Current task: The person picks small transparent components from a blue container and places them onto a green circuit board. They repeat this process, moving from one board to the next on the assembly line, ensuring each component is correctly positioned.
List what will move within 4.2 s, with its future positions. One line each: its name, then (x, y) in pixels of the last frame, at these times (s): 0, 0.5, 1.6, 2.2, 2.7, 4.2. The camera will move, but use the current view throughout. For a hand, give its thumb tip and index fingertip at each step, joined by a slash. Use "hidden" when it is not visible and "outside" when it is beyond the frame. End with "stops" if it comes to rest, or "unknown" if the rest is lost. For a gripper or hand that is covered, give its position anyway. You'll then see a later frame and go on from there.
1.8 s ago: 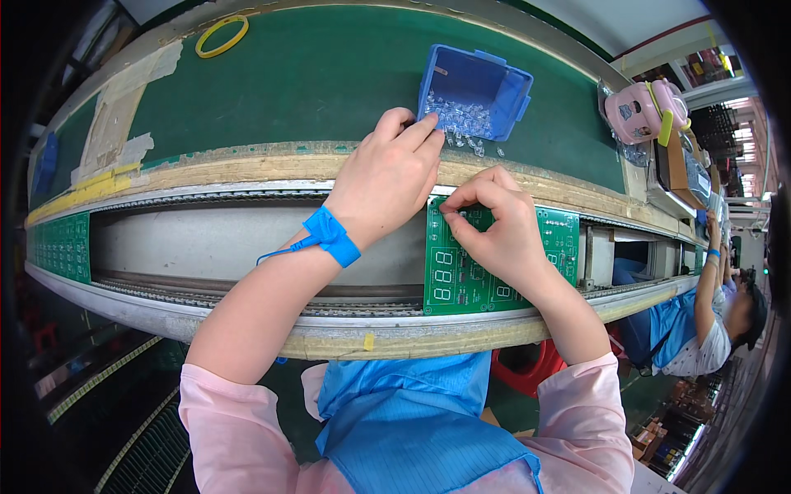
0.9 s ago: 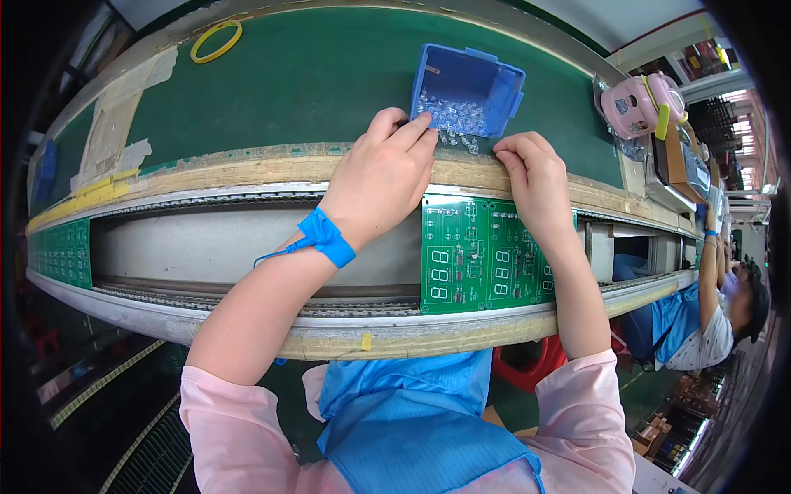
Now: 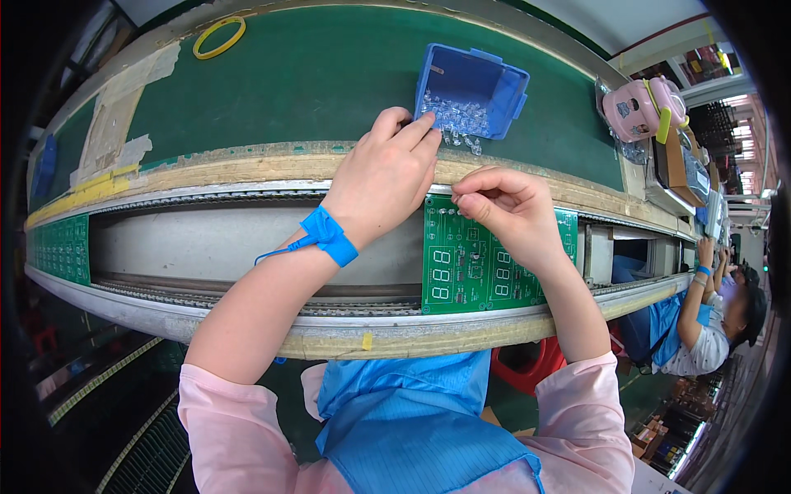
small clear LED: (454, 194) (449, 198) (434, 205) stops
small clear LED: (476, 149) (476, 149) (476, 149) (476, 149) (476, 150) (461, 213)
right hand: (459, 203)/(449, 189) (454, 204)/(446, 193) (445, 212)/(449, 208) (482, 169)/(482, 148) (484, 158)/(485, 143) (470, 218)/(472, 201)

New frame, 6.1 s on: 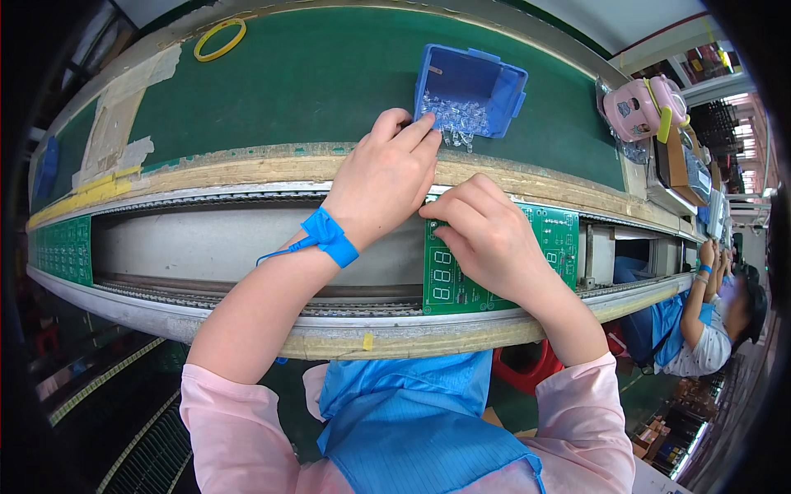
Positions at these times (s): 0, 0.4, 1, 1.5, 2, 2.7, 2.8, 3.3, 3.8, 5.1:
blue plastic parts bin: (468, 91) (468, 91) (468, 91) (468, 91) (469, 91) (467, 79) (463, 76) (467, 67) (440, 67) (431, 60)
green circuit board: (502, 257) (513, 252) (594, 251) (649, 257) stops
green circuit board: (73, 249) (73, 249) (73, 249) (73, 249) (73, 249) (73, 249) (73, 249) (73, 249) (73, 249) (90, 244)
left hand: (427, 162)/(433, 134) (421, 161)/(430, 133) (403, 155)/(413, 130) (406, 153)/(413, 128) (414, 154)/(424, 131) (410, 147)/(419, 125) (408, 142)/(416, 120) (409, 140)/(414, 113) (417, 149)/(426, 126) (147, 231)/(128, 245)
right hand: (445, 231)/(432, 214) (410, 329)/(415, 301) (522, 286)/(526, 282) (574, 242)/(578, 233) (437, 141)/(441, 131) (462, 127)/(455, 117) (467, 130)/(461, 120) (471, 128)/(465, 118) (480, 95)/(472, 70) (487, 117)/(484, 112)

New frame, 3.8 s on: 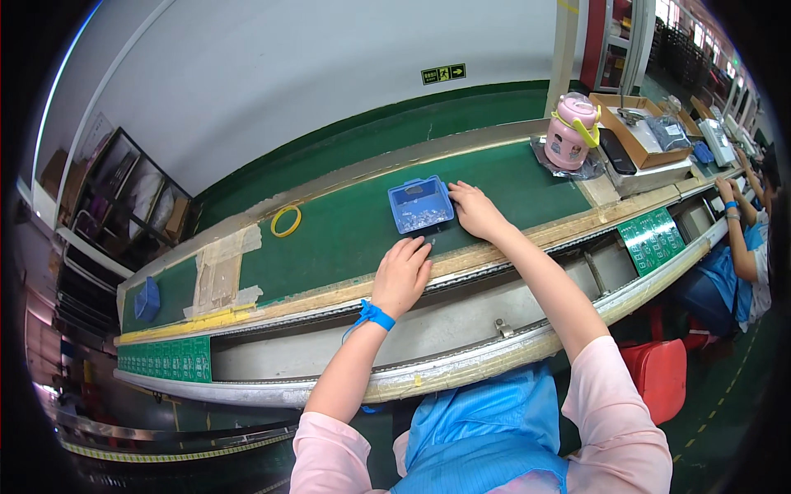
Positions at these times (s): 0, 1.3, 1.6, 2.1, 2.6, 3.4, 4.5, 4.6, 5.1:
blue plastic parts bin: (420, 205) (406, 208) stops
green circuit board: (187, 359) (207, 357) (347, 341) (449, 322) stops
small clear LED: hidden hidden hidden hidden hidden (481, 214) (491, 274) stops
left hand: (427, 262)/(427, 245) (256, 353)/(240, 363) (438, 362)/(408, 358) (465, 265)/(465, 253) (436, 251)/(443, 224) (445, 259)/(456, 242) (465, 285)/(466, 275) stops
right hand: (460, 206)/(448, 191) (469, 220)/(466, 217) (471, 222)/(467, 220) (464, 226)/(463, 224) (495, 207)/(492, 206) (480, 212)/(476, 209) (494, 273)/(488, 271) (494, 276)/(488, 273) (495, 280)/(493, 277)

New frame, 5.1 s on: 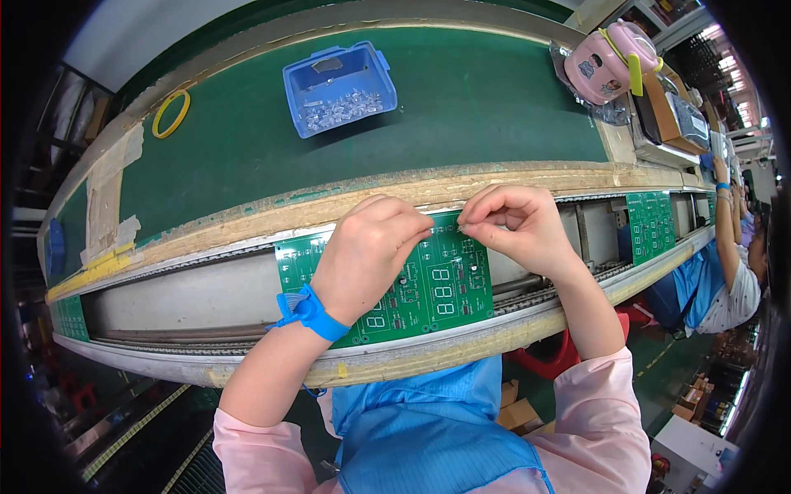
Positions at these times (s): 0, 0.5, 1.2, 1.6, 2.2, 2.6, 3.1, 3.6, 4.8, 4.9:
left hand: (421, 235)/(425, 221) (410, 230)/(424, 214) (418, 224)/(427, 209) (417, 227)/(426, 209) (406, 226)/(414, 210) (415, 234)/(426, 219) (418, 237)/(436, 222) (423, 237)/(440, 221) (331, 124)/(328, 118) (332, 125)/(330, 119)
right hand: (470, 229)/(469, 223) (467, 230)/(473, 224) (463, 226)/(467, 219) (460, 232)/(458, 216) (446, 267)/(450, 261) (461, 259)/(460, 252) (456, 261)/(455, 257) (464, 249)/(462, 242) (431, 237)/(419, 232) (433, 238)/(420, 232)

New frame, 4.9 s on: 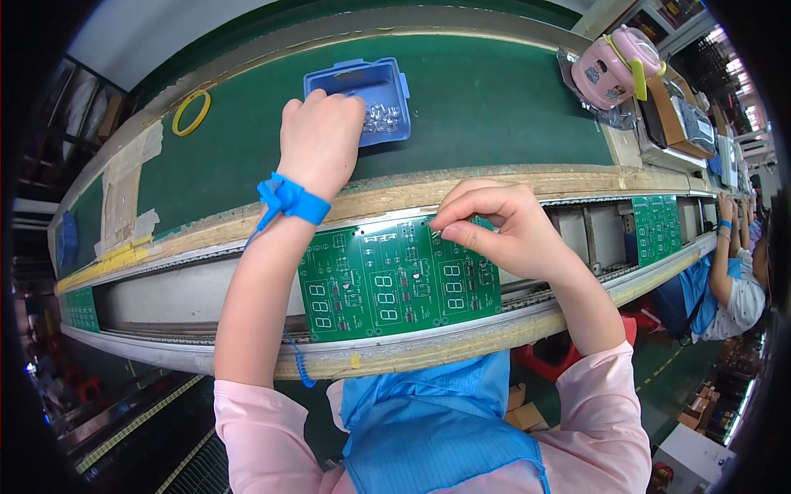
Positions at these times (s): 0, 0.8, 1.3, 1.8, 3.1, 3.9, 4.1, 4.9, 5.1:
blue plastic parts bin: (358, 103) (367, 102) (378, 98) (382, 96) (388, 95) (376, 94) (375, 110) (388, 143) (386, 143)
small clear LED: (436, 233) (435, 216) (441, 221) (445, 224) hidden hidden hidden hidden hidden
left hand: (349, 127)/(346, 122) (359, 121)/(365, 116) (370, 123)/(375, 114) (372, 127)/(381, 113) (381, 126)/(384, 120) (377, 133)/(377, 125) (368, 141)/(379, 126) (373, 184)/(382, 169) (375, 183)/(384, 165)
right hand: (443, 234)/(432, 228) (447, 220)/(444, 214) (450, 222)/(450, 219) (457, 224)/(457, 221) (465, 236)/(457, 226) (408, 134)/(403, 127) (417, 147)/(398, 134) (463, 192)/(447, 206) (463, 193)/(451, 199)

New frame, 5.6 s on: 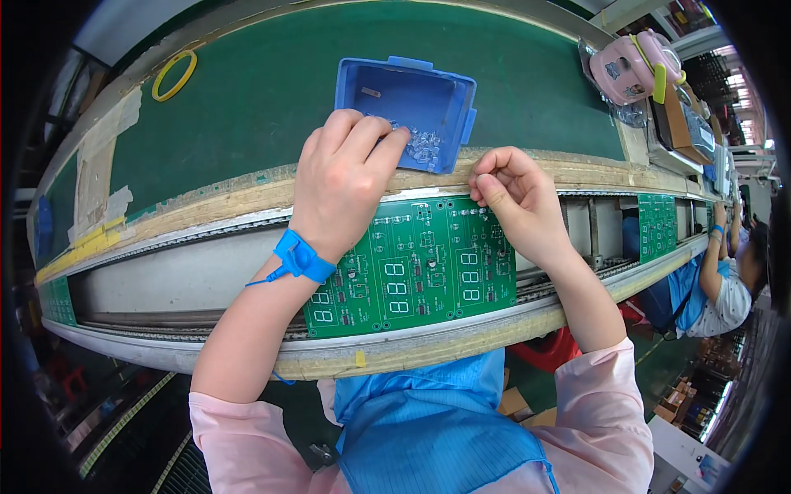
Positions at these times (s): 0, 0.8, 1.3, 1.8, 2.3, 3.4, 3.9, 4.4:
small clear LED: (478, 177) (476, 198) (458, 211) (458, 211) (458, 211) hidden hidden hidden
small clear LED: hidden hidden hidden hidden hidden (483, 244) (468, 224) (464, 222)
right hand: (478, 177)/(474, 171) (481, 202)/(471, 188) (472, 214)/(465, 203) (470, 216)/(457, 194) (510, 227)/(504, 204) (493, 251)/(482, 240) (481, 226)/(477, 218) (476, 226)/(474, 214)

